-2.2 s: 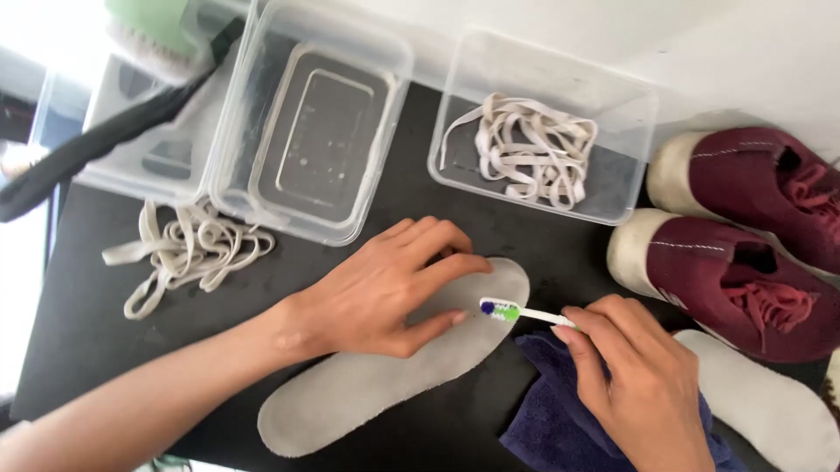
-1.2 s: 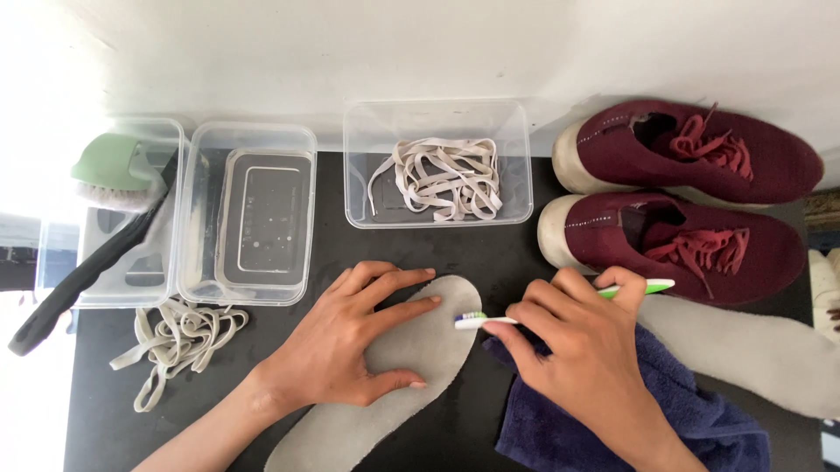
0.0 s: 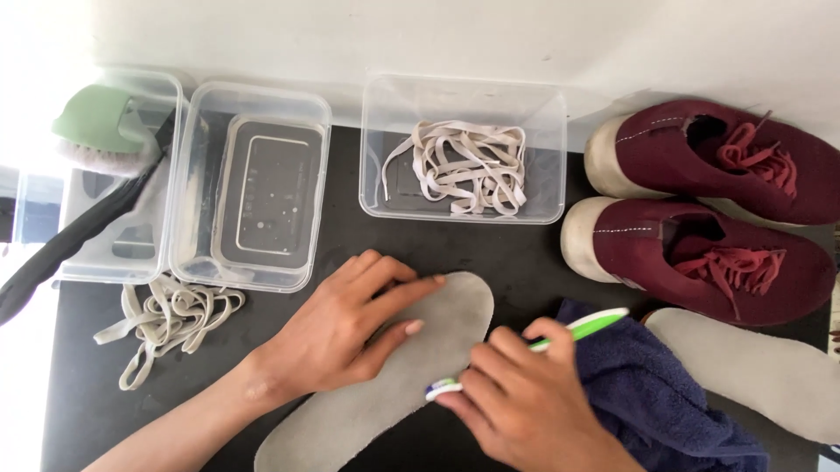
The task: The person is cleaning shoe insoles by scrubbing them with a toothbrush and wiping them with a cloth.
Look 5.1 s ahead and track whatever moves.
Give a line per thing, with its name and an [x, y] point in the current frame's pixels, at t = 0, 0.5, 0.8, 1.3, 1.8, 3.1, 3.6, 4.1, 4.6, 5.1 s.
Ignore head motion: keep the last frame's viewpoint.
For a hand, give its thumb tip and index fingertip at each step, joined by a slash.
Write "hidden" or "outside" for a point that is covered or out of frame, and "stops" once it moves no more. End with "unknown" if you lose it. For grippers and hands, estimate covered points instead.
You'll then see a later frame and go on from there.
green and white toothbrush: [528, 351] [578, 316] [577, 322] [542, 364] [562, 354] [500, 420] [483, 453] [488, 452] [510, 406] [525, 361]
grey shoe insole: [378, 383] [379, 391] [383, 410] [419, 370] [416, 369] [415, 361] [413, 360] stops
left hand: [418, 323]/[442, 280] [445, 379]/[419, 285] [434, 353]/[401, 347] [432, 359]/[447, 295] [427, 389]/[442, 298] [421, 366]/[434, 295] [421, 346]/[433, 293] [420, 345]/[430, 292] [414, 343]/[426, 289] [409, 327]/[426, 286]
right hand: [433, 388]/[475, 395] [471, 333]/[514, 346] [465, 336]/[509, 352] [452, 392]/[501, 398] [466, 362]/[517, 379] [413, 455]/[449, 462] outside outside [418, 424]/[467, 433] [437, 355]/[469, 362]

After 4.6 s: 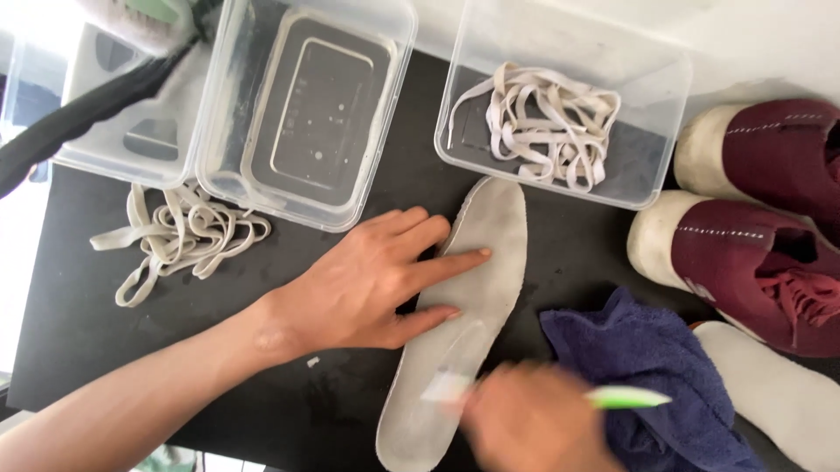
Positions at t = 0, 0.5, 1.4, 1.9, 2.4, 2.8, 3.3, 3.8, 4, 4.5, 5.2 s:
green and white toothbrush: [549, 393] [584, 352] [496, 423] [523, 389] [569, 354] [556, 347] [514, 381] [510, 380] [581, 337] [560, 344] [526, 374]
grey shoe insole: [453, 326] [455, 322] [444, 336] [443, 337] [446, 335] [445, 334] [401, 356] [404, 350] [409, 350] [413, 351] [414, 356]
left hand: [456, 310]/[484, 254] [454, 292]/[486, 251] [448, 302]/[477, 287] [449, 305]/[475, 291] [451, 307]/[477, 280] [451, 306]/[486, 276] [419, 300]/[484, 288] [422, 305]/[487, 276] [408, 298]/[488, 271] [418, 283]/[496, 246] [441, 287]/[496, 236]
right hand: [445, 394]/[494, 411] [484, 327]/[515, 340] [409, 426]/[430, 438] [439, 389]/[465, 392] [492, 332]/[518, 341] [478, 333]/[501, 342] [435, 377]/[442, 388] [427, 380]/[441, 382] [505, 310]/[520, 322] [481, 329]/[507, 339] [446, 372]/[477, 388]

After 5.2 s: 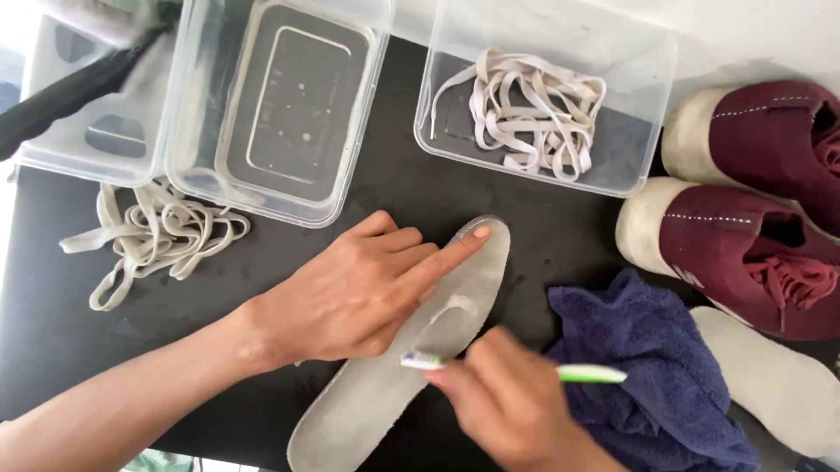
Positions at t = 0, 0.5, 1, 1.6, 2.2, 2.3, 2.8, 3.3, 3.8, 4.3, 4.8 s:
green and white toothbrush: [514, 368] [642, 346] [764, 471] [661, 464] [696, 452] [679, 429] [697, 401] [595, 327] [697, 336] [722, 355] [580, 349]
grey shoe insole: [400, 354] [406, 355] [422, 340] [434, 338] [424, 345] [423, 344] [412, 353] [406, 350] [410, 348] [419, 342] [415, 343]
dark blue cloth: [635, 374] [635, 374] [623, 385] [547, 397] [539, 397] [536, 394] [543, 390] [552, 390] [552, 390] [597, 359] [610, 341]
left hand: [426, 282]/[481, 229] [413, 274]/[486, 227] [425, 279]/[474, 221] [427, 280]/[472, 221] [437, 280]/[483, 221] [436, 279]/[483, 222] [433, 283]/[491, 218] [427, 283]/[488, 219] [429, 280]/[485, 220] [430, 281]/[487, 219] [440, 294]/[487, 223]
right hand: [434, 369]/[465, 383] [563, 295]/[581, 307] [679, 394]/[687, 414] [562, 427]/[595, 447] [578, 411]/[602, 426] [576, 404]/[592, 415] [582, 379]/[600, 391] [493, 291]/[513, 308] [582, 287]/[608, 303] [593, 309]/[625, 328] [481, 333]/[511, 349]

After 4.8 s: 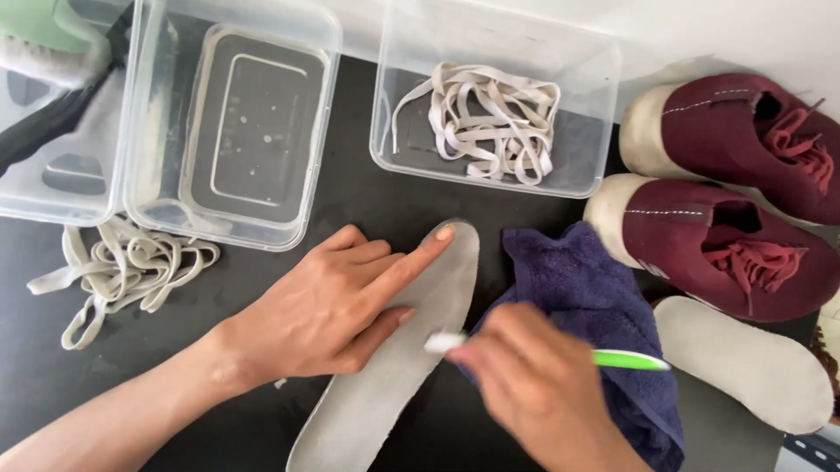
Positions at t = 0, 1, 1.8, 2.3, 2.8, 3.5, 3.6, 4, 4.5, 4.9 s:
green and white toothbrush: [547, 353] [539, 348] [612, 339] [569, 350] [559, 341] [589, 355] [601, 363] [607, 364] [552, 362] [559, 327]
grey shoe insole: [386, 359] [389, 353] [387, 361] [386, 362] [381, 366] [380, 365] [378, 366] [385, 362] [382, 359] [326, 387]
left hand: [409, 308]/[447, 236] [415, 307]/[448, 231] [409, 308]/[447, 237] [411, 307]/[447, 239] [411, 306]/[446, 240] [409, 306]/[445, 238] [406, 305]/[441, 238] [412, 308]/[449, 236] [408, 313]/[431, 221] [409, 327]/[442, 270]
right hand: [452, 344]/[482, 357] [440, 343]/[475, 360] [505, 339]/[554, 360] [454, 327]/[503, 365] [461, 323]/[491, 345] [495, 310]/[525, 342] [503, 342]/[541, 366] [518, 380]/[545, 392] [483, 362]/[501, 367] [465, 319]/[481, 330]

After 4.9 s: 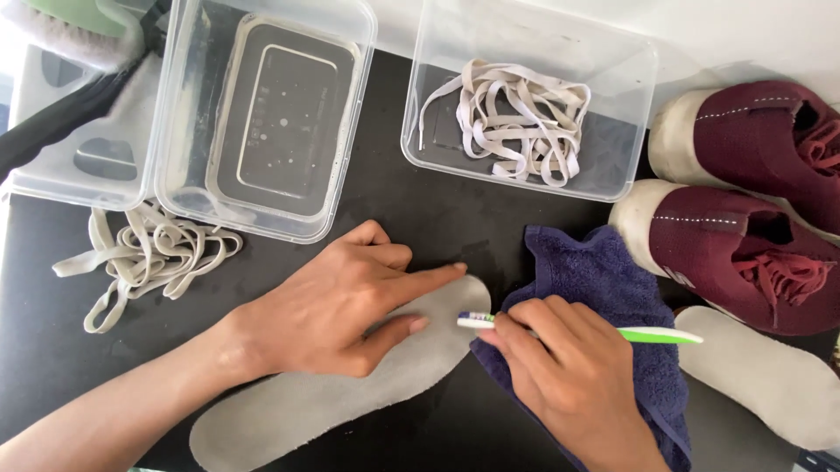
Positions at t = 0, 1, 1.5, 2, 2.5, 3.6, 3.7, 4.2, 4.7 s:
green and white toothbrush: [580, 330] [585, 334] [553, 352] [569, 352] [553, 360] [580, 327] [547, 334] [682, 372] [558, 355]
left hand: [427, 324]/[462, 269] [440, 341]/[469, 294] [436, 372]/[468, 277] [429, 371]/[461, 300] [426, 361]/[462, 317] stops
right hand: [484, 318]/[500, 331] [495, 332]/[517, 336] [436, 374]/[493, 389] [452, 370]/[480, 372] [438, 381]/[483, 388] [461, 345]/[516, 357] [489, 378]/[487, 323] [710, 395]/[701, 347] [505, 421]/[497, 351]

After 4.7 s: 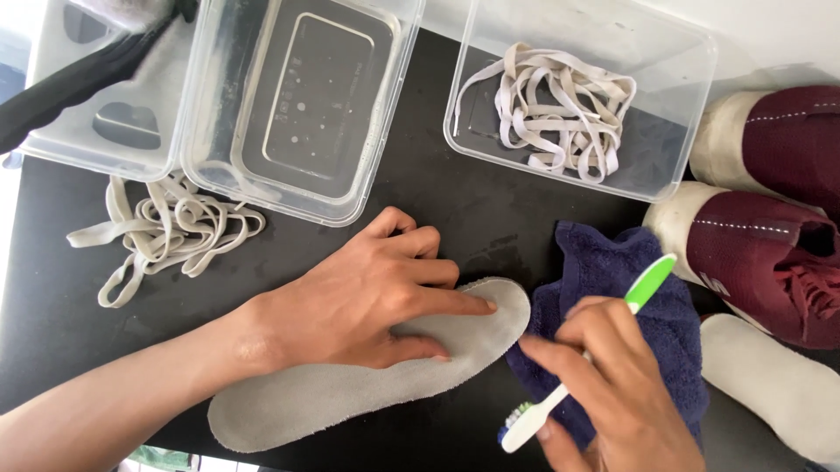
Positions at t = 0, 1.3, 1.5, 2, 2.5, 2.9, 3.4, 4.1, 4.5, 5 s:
green and white toothbrush: [591, 354] [569, 328] [602, 324] [618, 316] [586, 328] [625, 317] [613, 327] [617, 329] [615, 333] [605, 333]
grey shoe insole: [370, 370] [369, 371] [369, 372] [371, 369] [374, 366] [373, 367] [336, 379] stops
left hand: [447, 355]/[491, 307] [440, 354]/[487, 307] [437, 358]/[485, 307] [440, 351]/[488, 306] [447, 356]/[491, 306] [447, 356]/[488, 303] [426, 391]/[488, 296] [424, 373]/[481, 299] [421, 375]/[481, 298] [426, 370]/[480, 294]
right hand: [535, 418]/[523, 346] [452, 379]/[505, 388] [469, 366]/[517, 359] [483, 353]/[534, 354] [466, 366]/[519, 380] [488, 356]/[541, 358] [487, 351]/[519, 365] [482, 339]/[515, 358] [480, 333]/[506, 354] [475, 352]/[511, 368]

